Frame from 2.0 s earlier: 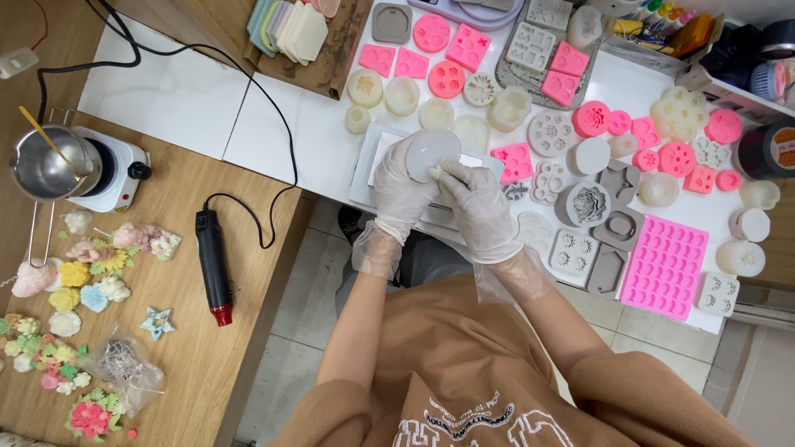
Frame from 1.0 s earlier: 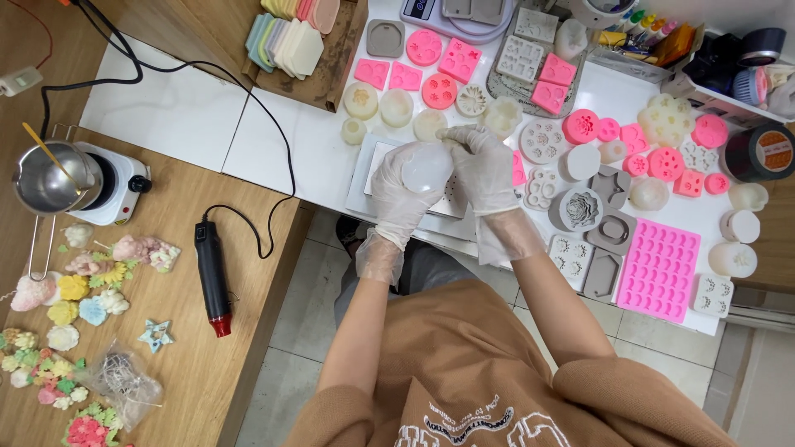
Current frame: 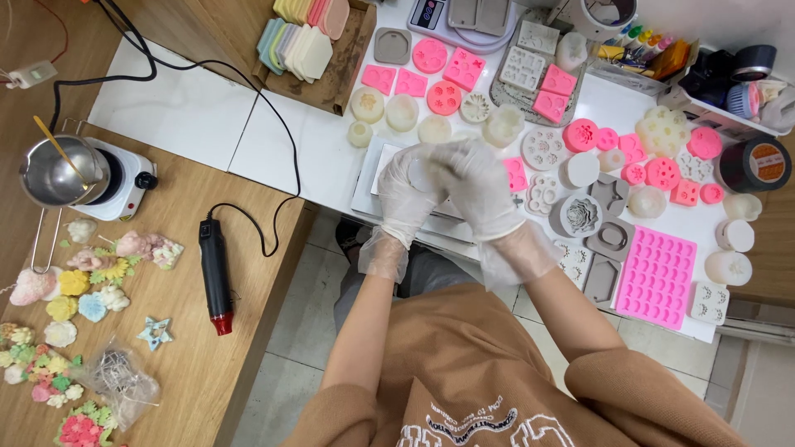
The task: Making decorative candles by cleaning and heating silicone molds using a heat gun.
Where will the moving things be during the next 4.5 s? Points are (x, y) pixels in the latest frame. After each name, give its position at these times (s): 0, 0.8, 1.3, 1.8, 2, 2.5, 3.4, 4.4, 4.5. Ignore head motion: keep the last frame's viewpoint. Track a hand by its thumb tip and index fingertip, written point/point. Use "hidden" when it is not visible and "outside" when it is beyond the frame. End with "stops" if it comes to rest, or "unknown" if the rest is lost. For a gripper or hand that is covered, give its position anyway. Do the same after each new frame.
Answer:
crumpled white tissue: (441, 140) (453, 138) (443, 147) (470, 131) (413, 165) (435, 134) (499, 125) (491, 159) (492, 159)
left hand: (448, 181)/(430, 151) (449, 184)/(433, 150) (450, 182)/(432, 149) (451, 183)/(431, 149) (436, 166)/(429, 147) (440, 169)/(427, 147) (454, 180)/(417, 143) (432, 206)/(388, 140) (440, 211)/(389, 143)
right hand: (441, 160)/(436, 146) (456, 143)/(454, 137) (448, 155)/(447, 145) (465, 145)/(468, 144) (412, 176)/(415, 168) (430, 145)/(435, 137) (494, 129)/(494, 115) (518, 159)/(495, 146) (501, 163)/(485, 151)

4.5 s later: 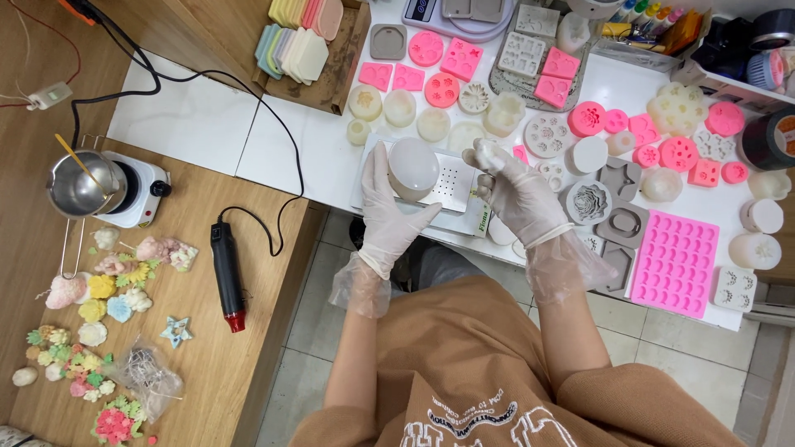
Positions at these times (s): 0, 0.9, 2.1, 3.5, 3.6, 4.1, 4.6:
crumpled white tissue: (483, 154) (445, 189) (461, 184) (434, 167) (435, 168) (461, 193) (505, 199)
left hand: (437, 210)/(379, 146) (432, 191)/(440, 185) (441, 206)/(400, 186) (438, 172)/(403, 145) (437, 174)/(401, 145) (448, 190)/(388, 137) (296, 272)/(277, 265)
right hand: (492, 158)/(477, 146) (452, 194)/(459, 183) (467, 192)/(462, 177) (450, 177)/(433, 161) (454, 182)/(436, 167) (471, 208)/(458, 198) (505, 195)/(500, 185)

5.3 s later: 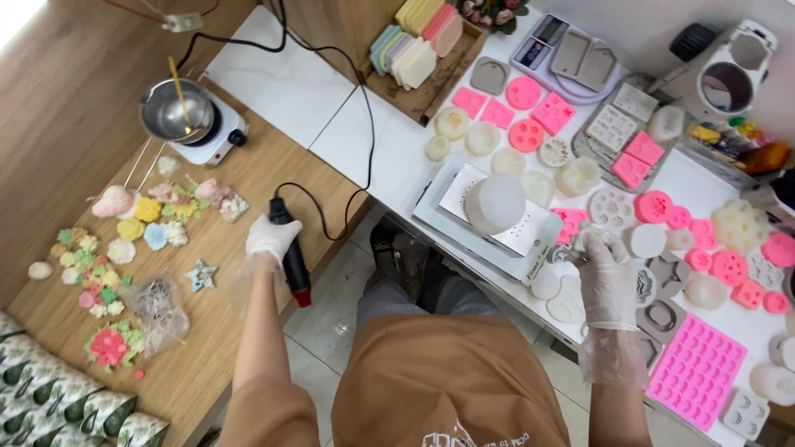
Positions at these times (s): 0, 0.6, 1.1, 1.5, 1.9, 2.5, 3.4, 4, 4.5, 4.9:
crumpled white tissue: (580, 245) (567, 232) stops
black heat gun with red nozzle: (291, 252) (335, 176) (454, 98) (461, 95) (459, 95) (458, 94) (470, 101) (470, 95) (479, 86) (489, 95)
left hand: (295, 226)/(276, 227) (262, 148)/(319, 140) (447, 60)/(441, 48) (456, 54)/(452, 49) (462, 58)/(450, 47) (461, 55)/(450, 47) (476, 63)/(463, 52) (481, 56)/(468, 46) (485, 41)/(477, 34) (496, 50)/(485, 41)
right hand: (587, 230)/(583, 245) (570, 223)/(561, 223) (574, 229)/(566, 227) stops

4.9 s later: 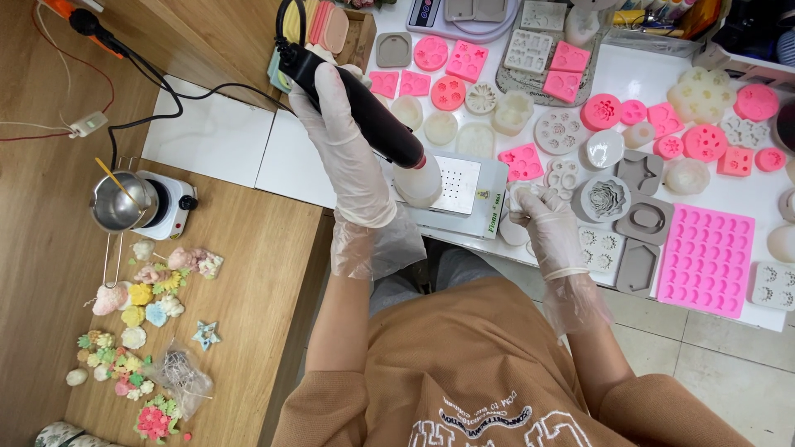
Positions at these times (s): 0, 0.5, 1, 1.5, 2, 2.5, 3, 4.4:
black heat gun with red nozzle: (356, 108) (363, 133) (354, 139) (356, 141) (356, 143) (356, 144) (355, 143) (358, 134)
left hand: (320, 76)/(325, 63) (331, 97)/(340, 89) (325, 103)/(334, 98) (326, 110)/(332, 98) (319, 114)/(329, 99) (313, 117)/(325, 102) (314, 115)/(324, 102) (322, 105)/(331, 94)

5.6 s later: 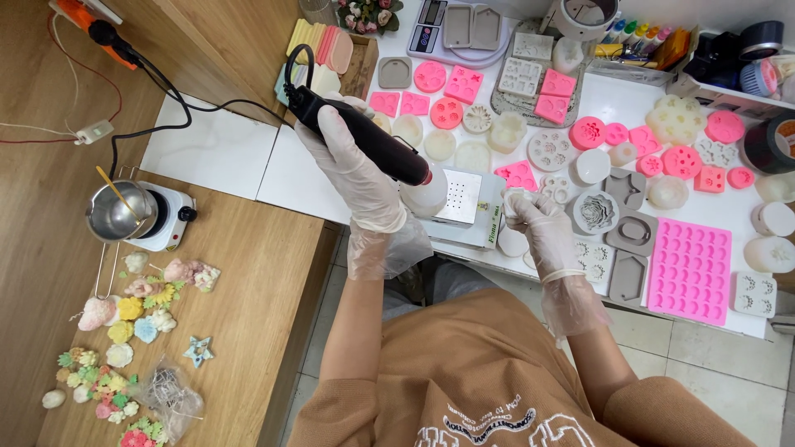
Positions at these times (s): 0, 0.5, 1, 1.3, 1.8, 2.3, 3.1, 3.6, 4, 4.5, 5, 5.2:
crumpled white tissue: (513, 201) (513, 201) (510, 201) (507, 202) (503, 205) (498, 208) (498, 210) (502, 209) (501, 205) stops
black heat gun with red nozzle: (364, 138) (369, 143) (334, 152) (320, 163) (269, 201) (265, 289) (266, 307) (266, 306) (265, 306) (265, 311) (254, 318) (246, 323)
left hand: (326, 109)/(334, 102) (335, 108)/(341, 102) (311, 118)/(316, 115) (294, 130)/(306, 116) (234, 176)/(265, 160) (217, 284)/(235, 273) (223, 309)/(241, 293) (226, 308)/(242, 295) (213, 305)/(234, 286) (219, 284)/(241, 279) (244, 266)/(233, 293) (251, 271)/(238, 284)
right hand: (516, 198)/(510, 196) (515, 197)/(509, 196) (512, 199)/(506, 198) (509, 200)/(501, 197) (504, 202)/(498, 201) (498, 203)/(493, 203) (500, 204)/(494, 204) (504, 203)/(498, 203) (505, 197)/(498, 198) stops

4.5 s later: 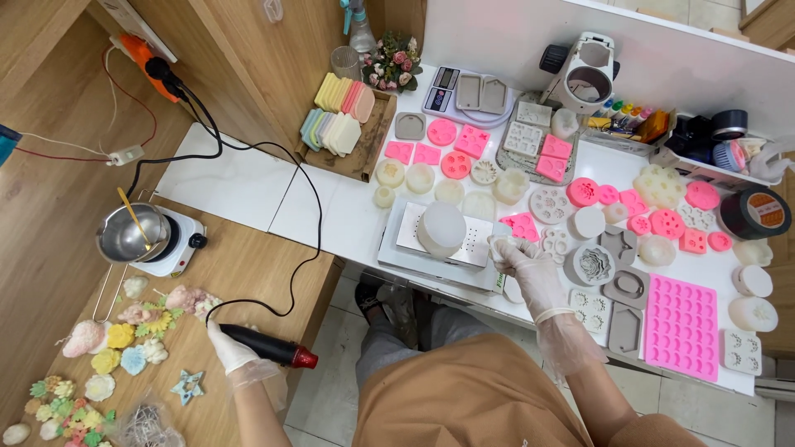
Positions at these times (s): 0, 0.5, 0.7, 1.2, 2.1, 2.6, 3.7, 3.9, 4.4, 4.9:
round grey-white silicone mold: (441, 230) (441, 230) (441, 230) (441, 230) (441, 230) (441, 230) (452, 219) (450, 212) (454, 206) (447, 209)
crumpled white tissue: (498, 248) (502, 249) (501, 250) (497, 249) (507, 244) (488, 207) (447, 230) (445, 224) stops
black heat gun with red nozzle: (265, 345) (252, 353) (247, 355) (262, 340) stops
left hand: (205, 323)/(228, 319) (235, 305)/(216, 335) (242, 310)/(225, 324) (251, 271)/(224, 267) (543, 360)/(475, 268) (467, 289)/(403, 216) (449, 221)/(440, 200) stops
right hand: (502, 242)/(494, 245) (504, 243)/(497, 245) (504, 244)/(496, 246) (498, 243)/(492, 247) (509, 243)/(503, 243) (490, 213)/(485, 206) (449, 238)/(448, 222) (447, 238)/(445, 227) (450, 246)/(443, 223) (444, 229)/(442, 218)

